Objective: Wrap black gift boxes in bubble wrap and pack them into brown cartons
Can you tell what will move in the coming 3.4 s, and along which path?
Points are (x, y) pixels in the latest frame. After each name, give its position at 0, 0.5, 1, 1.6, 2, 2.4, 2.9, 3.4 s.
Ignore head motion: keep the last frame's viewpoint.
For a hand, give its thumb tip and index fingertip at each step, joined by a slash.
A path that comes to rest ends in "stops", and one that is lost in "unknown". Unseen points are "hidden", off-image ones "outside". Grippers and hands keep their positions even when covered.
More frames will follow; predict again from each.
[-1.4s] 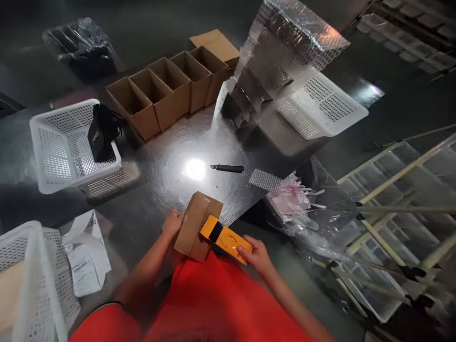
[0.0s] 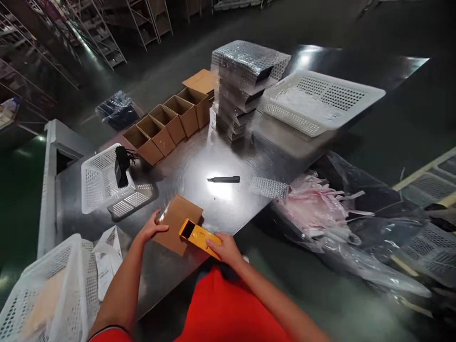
yellow tape dispenser: (200, 237) (190, 232) (206, 242) (168, 202) (179, 212) (185, 211) (172, 198) (190, 216)
brown carton: (178, 223) (176, 212) (180, 215) (163, 194) (166, 195) (167, 191) (169, 186) (166, 190)
left hand: (170, 223)/(159, 209) (182, 239)/(161, 214) (184, 238)/(164, 212) (157, 204)/(149, 190) (165, 214)/(150, 195) unknown
right hand: (206, 240)/(216, 247) (194, 234)/(205, 243) (214, 247)/(222, 256) (173, 204)/(179, 212) (184, 215)/(193, 224) (189, 213)/(197, 221) (175, 199)/(181, 206) (193, 217)/(199, 226)

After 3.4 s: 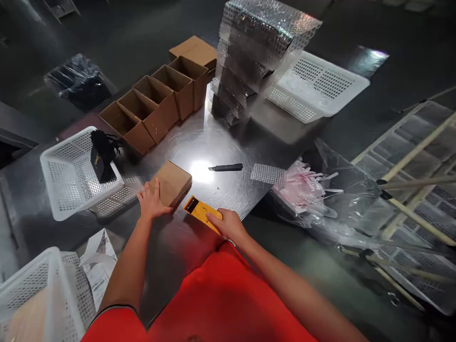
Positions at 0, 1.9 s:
brown carton: (170, 185) (161, 229)
left hand: (173, 208)/(156, 179) (182, 231)/(150, 240)

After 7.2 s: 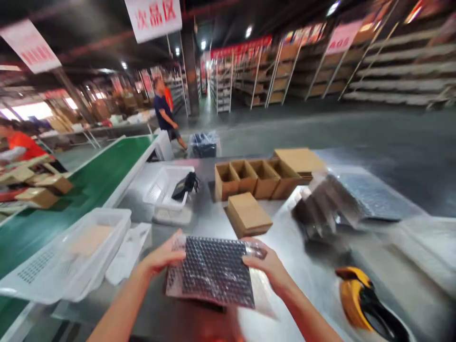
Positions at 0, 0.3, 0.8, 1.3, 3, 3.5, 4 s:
bubble-wrapped black gift box: (212, 270) (192, 273) (197, 275) (193, 283) hidden hidden hidden
black gift bag with gold logo: (182, 188) (182, 188) (182, 188) (182, 188) (179, 186) (178, 184) (162, 218)
left hand: (184, 251)/(188, 234) (166, 270)/(170, 245) (174, 282)/(178, 251) (177, 283)/(181, 286) unknown
right hand: (244, 259)/(243, 245) (215, 278)/(220, 252) (221, 295)/(224, 267) (204, 286)/(205, 287) (183, 195)/(183, 193) (184, 186)/(185, 187) (169, 261)/(166, 250)

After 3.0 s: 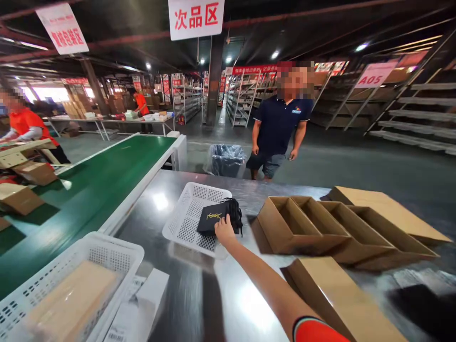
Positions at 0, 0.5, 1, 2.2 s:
black gift bag with gold logo: (214, 218) (219, 218) outside hidden
right hand: (217, 230)/(214, 225) (223, 219)/(225, 222) outside unknown

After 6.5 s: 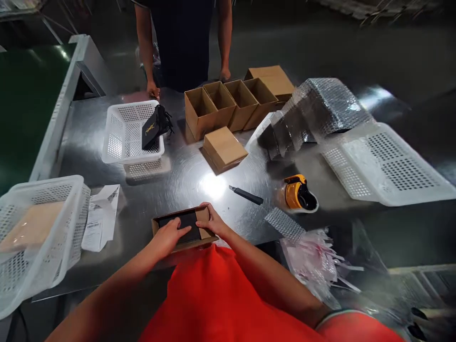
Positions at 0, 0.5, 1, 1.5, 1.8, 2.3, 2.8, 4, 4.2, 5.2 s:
brown carton: (185, 229) (185, 229) (186, 229) (188, 230) (188, 229) (188, 229) (187, 228) (189, 219) (187, 228) (193, 223)
black gift bag with gold logo: (183, 227) (183, 226) (182, 226) (174, 231) (182, 231) (184, 226) (188, 216) hidden hidden hidden

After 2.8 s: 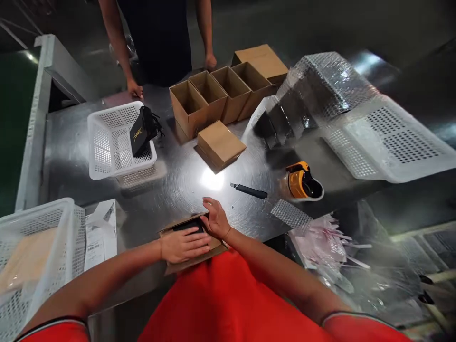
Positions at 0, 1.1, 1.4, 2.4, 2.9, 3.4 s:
brown carton: (192, 243) (193, 231) (192, 241) (198, 234) (192, 244) (190, 239)
left hand: (193, 259)/(212, 252) (197, 254)/(213, 240) (197, 253)/(211, 244) (200, 247)/(180, 226) (191, 242)/(180, 227) (191, 238)/(193, 226)
right hand: (201, 216)/(200, 204) (187, 200)/(185, 202) unknown

